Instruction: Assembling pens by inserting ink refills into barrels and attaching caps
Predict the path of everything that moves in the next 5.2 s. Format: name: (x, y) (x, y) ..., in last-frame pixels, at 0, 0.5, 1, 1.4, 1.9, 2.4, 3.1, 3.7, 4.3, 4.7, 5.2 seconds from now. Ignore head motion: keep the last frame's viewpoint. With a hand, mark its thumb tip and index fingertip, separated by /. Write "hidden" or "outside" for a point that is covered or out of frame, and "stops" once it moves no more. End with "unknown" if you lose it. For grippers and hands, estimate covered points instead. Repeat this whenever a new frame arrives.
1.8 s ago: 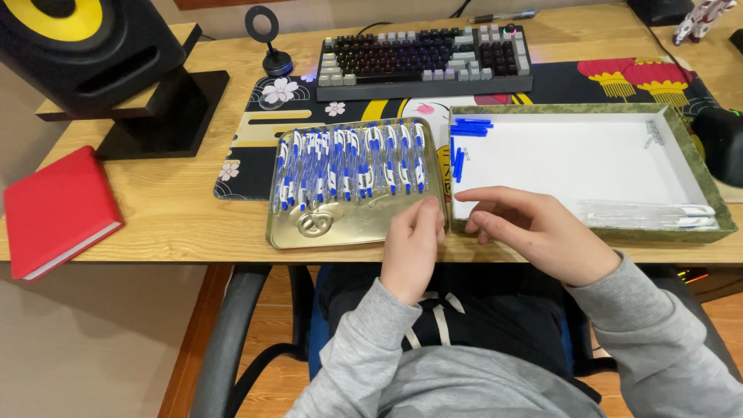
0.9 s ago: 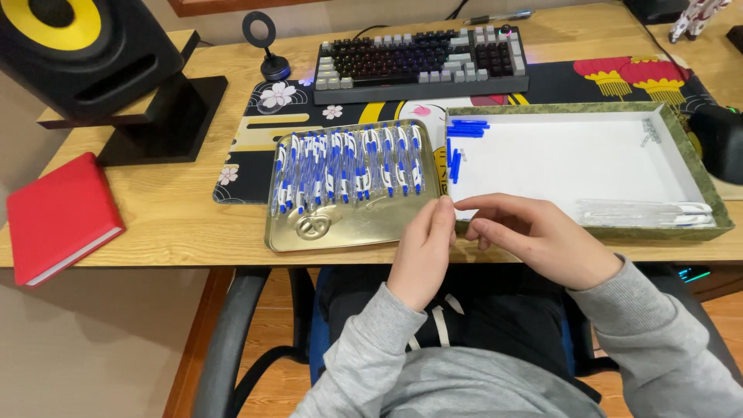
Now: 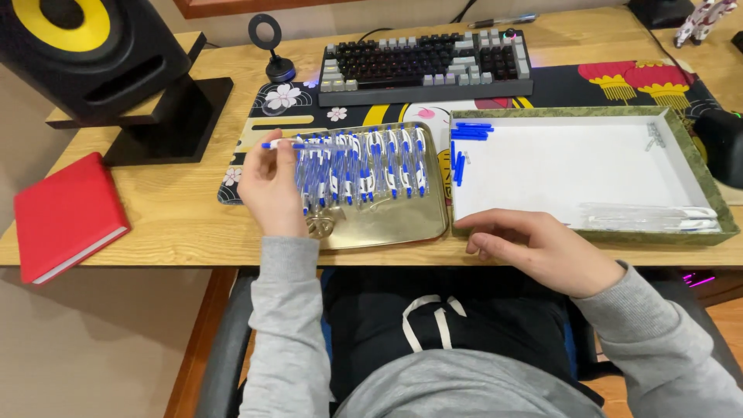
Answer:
clear pen barrel with white clip: hidden hidden hidden hidden hidden hidden (469, 166) (469, 168) (464, 170) (445, 237) (467, 232)
left hand: (290, 142)/(283, 134) (348, 171)/(348, 156) (355, 185)/(354, 172) (377, 195)/(383, 184) (380, 197)/(388, 187) (397, 197)/(404, 186) (447, 210)/(452, 199) (444, 211)/(452, 200) (448, 212)/(443, 200) (435, 200)/(436, 209) (483, 237)/(484, 222)
right hand: (475, 241)/(455, 226) (480, 240)/(459, 227) (554, 175)/(543, 164) (563, 204)/(565, 200) (580, 207)/(583, 213) (576, 174)/(577, 170) (561, 145)/(573, 130) (615, 156)/(635, 171) (624, 171)/(614, 172) (592, 162)/(582, 159) (496, 201)/(490, 193)

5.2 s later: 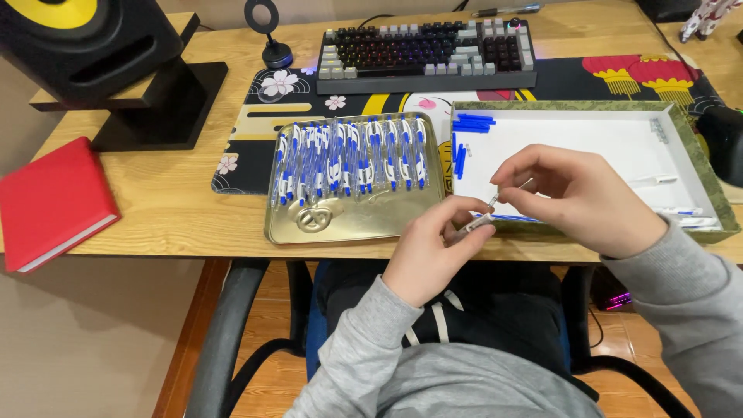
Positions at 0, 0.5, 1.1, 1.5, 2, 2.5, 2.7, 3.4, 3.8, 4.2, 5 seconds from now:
clear pen barrel with white clip: (471, 225) (464, 220) (457, 219) (459, 213) (451, 214) (449, 212) (444, 211) (444, 214) (445, 214) (439, 214) (442, 224)
blue ink refill: hidden hidden hidden hidden hidden hidden hidden hidden (497, 173) (520, 161) (515, 171)
left hand: (488, 231)/(489, 215) (484, 217)/(480, 214) (478, 218)/(476, 210) (478, 212)/(478, 205) (470, 214)/(469, 204) (468, 214)/(467, 205) (465, 209)/(466, 201) (465, 211)/(466, 203) (464, 213)/(464, 208) (457, 209)/(464, 204) (470, 217)/(473, 213)
right hand: (503, 194)/(497, 185) (498, 206)/(490, 196) (490, 206)/(480, 196) (493, 202)/(485, 189) (484, 201)/(476, 189) (480, 207)/(474, 202) (483, 199)/(479, 196) (502, 216)/(505, 216) (506, 181)/(502, 175) (508, 155)/(492, 151) (528, 124)/(539, 125)

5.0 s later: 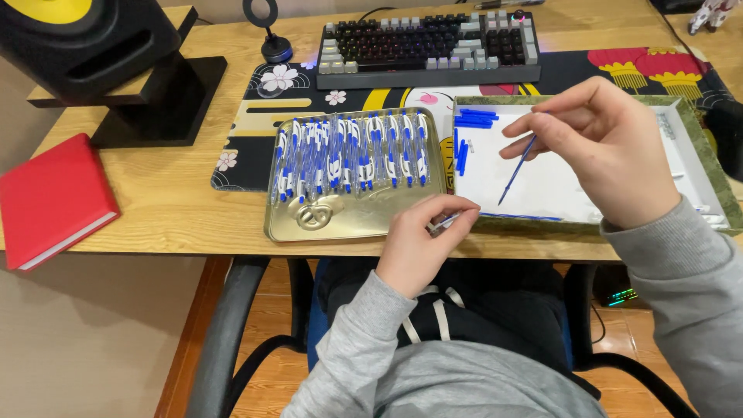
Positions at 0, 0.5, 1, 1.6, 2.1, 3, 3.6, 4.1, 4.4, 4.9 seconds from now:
clear pen barrel with white clip: (443, 222) (435, 216) (438, 217) (431, 212) stops
blue ink refill: (518, 168) (504, 163) (508, 162) (492, 167) (472, 185) hidden hidden hidden hidden hidden
left hand: (472, 215)/(475, 211) (459, 206)/(462, 204) (464, 207)/(465, 204) (454, 202)/(455, 199) stops
right hand: (532, 121)/(543, 121) (551, 116)/(555, 118) (557, 113)/(560, 114) (539, 128)/(543, 126) (500, 160)/(498, 157) (463, 155)/(463, 135) (464, 170)/(461, 146) (477, 165)/(471, 141) (481, 161)/(476, 146) (484, 172)/(483, 160)

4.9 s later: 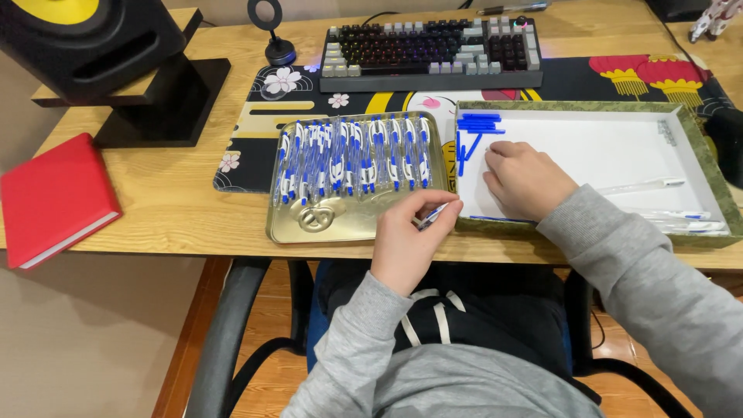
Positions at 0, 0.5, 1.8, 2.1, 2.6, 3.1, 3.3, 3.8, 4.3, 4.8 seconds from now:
clear pen barrel with white clip: (431, 216) (435, 218) (398, 197) (333, 171) (347, 179) (380, 193) (400, 202) (433, 217) (439, 214) (289, 112)
left hand: (459, 206)/(458, 197) (464, 208)/(462, 199) (420, 186)/(422, 183) (357, 155)/(360, 149) (368, 164)/(372, 161) (406, 181)/(406, 173) (428, 189)/(428, 181) (460, 205)/(464, 206) (466, 204)/(469, 207) (223, 83)/(223, 75)
right hand: (487, 175)/(485, 163) (511, 173)/(506, 164) (534, 165)/(529, 175) (559, 153)/(558, 166) (616, 109)/(613, 111) (476, 219)/(476, 215) (478, 222)/(483, 218) (483, 224)/(484, 220) (490, 215)/(492, 216) (495, 210)/(497, 213)

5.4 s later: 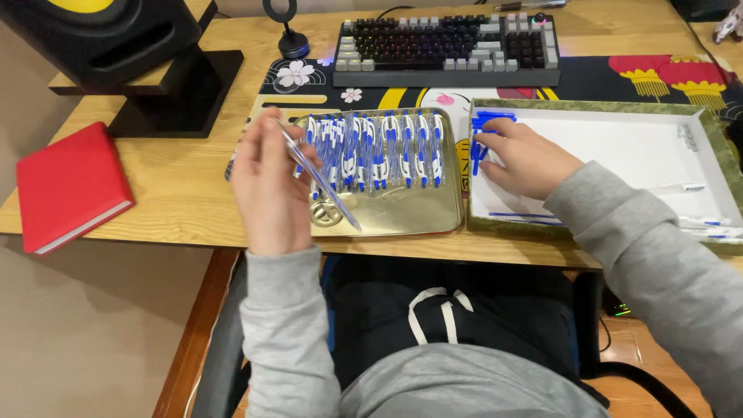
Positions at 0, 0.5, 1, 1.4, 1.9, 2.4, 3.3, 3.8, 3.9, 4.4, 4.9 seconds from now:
clear pen barrel with white clip: (317, 176) (363, 207) (348, 199) (336, 193) (323, 186) (351, 193) (347, 196) hidden hidden hidden hidden
blue pen cap: hidden (499, 160) (511, 156) (572, 118) (605, 150) (568, 160) (565, 139) (611, 102) (565, 124) (531, 219) (524, 218)
left hand: (268, 123)/(272, 111) (351, 153)/(354, 145) (444, 185)/(444, 181) (430, 182)/(435, 179) (327, 142)/(334, 141) (358, 153)/(367, 155) (357, 154)/(366, 154) (444, 182)/(452, 178) (466, 191)/(471, 189) (487, 211)/(490, 205) (500, 221)/(503, 219)
right hand: (483, 167)/(478, 140) (505, 159)/(492, 145) (523, 164)/(515, 153) (569, 128)/(560, 130) (575, 152)/(585, 171) (537, 164)/(561, 175) (544, 162)/(554, 154) (605, 109)/(589, 122) (561, 131)/(540, 135) (510, 225)/(510, 217) (514, 223)/(507, 223)

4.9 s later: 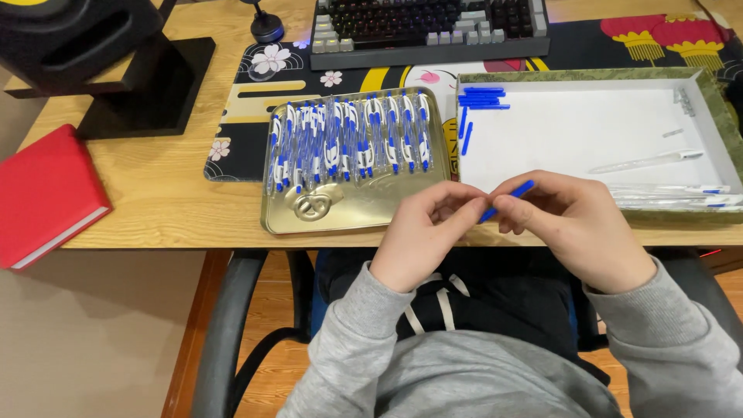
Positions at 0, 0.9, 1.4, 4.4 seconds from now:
clear pen barrel with white clip: hidden (462, 267) (451, 294) hidden
blue pen cap: (507, 200) (503, 194) (516, 179) hidden
left hand: (483, 204)/(486, 201) (484, 206)/(483, 214) (502, 197)/(507, 199) (418, 181)/(431, 169)
right hand: (498, 205)/(491, 206) (493, 203)/(475, 197) (519, 180)/(520, 172) outside/(725, 160)

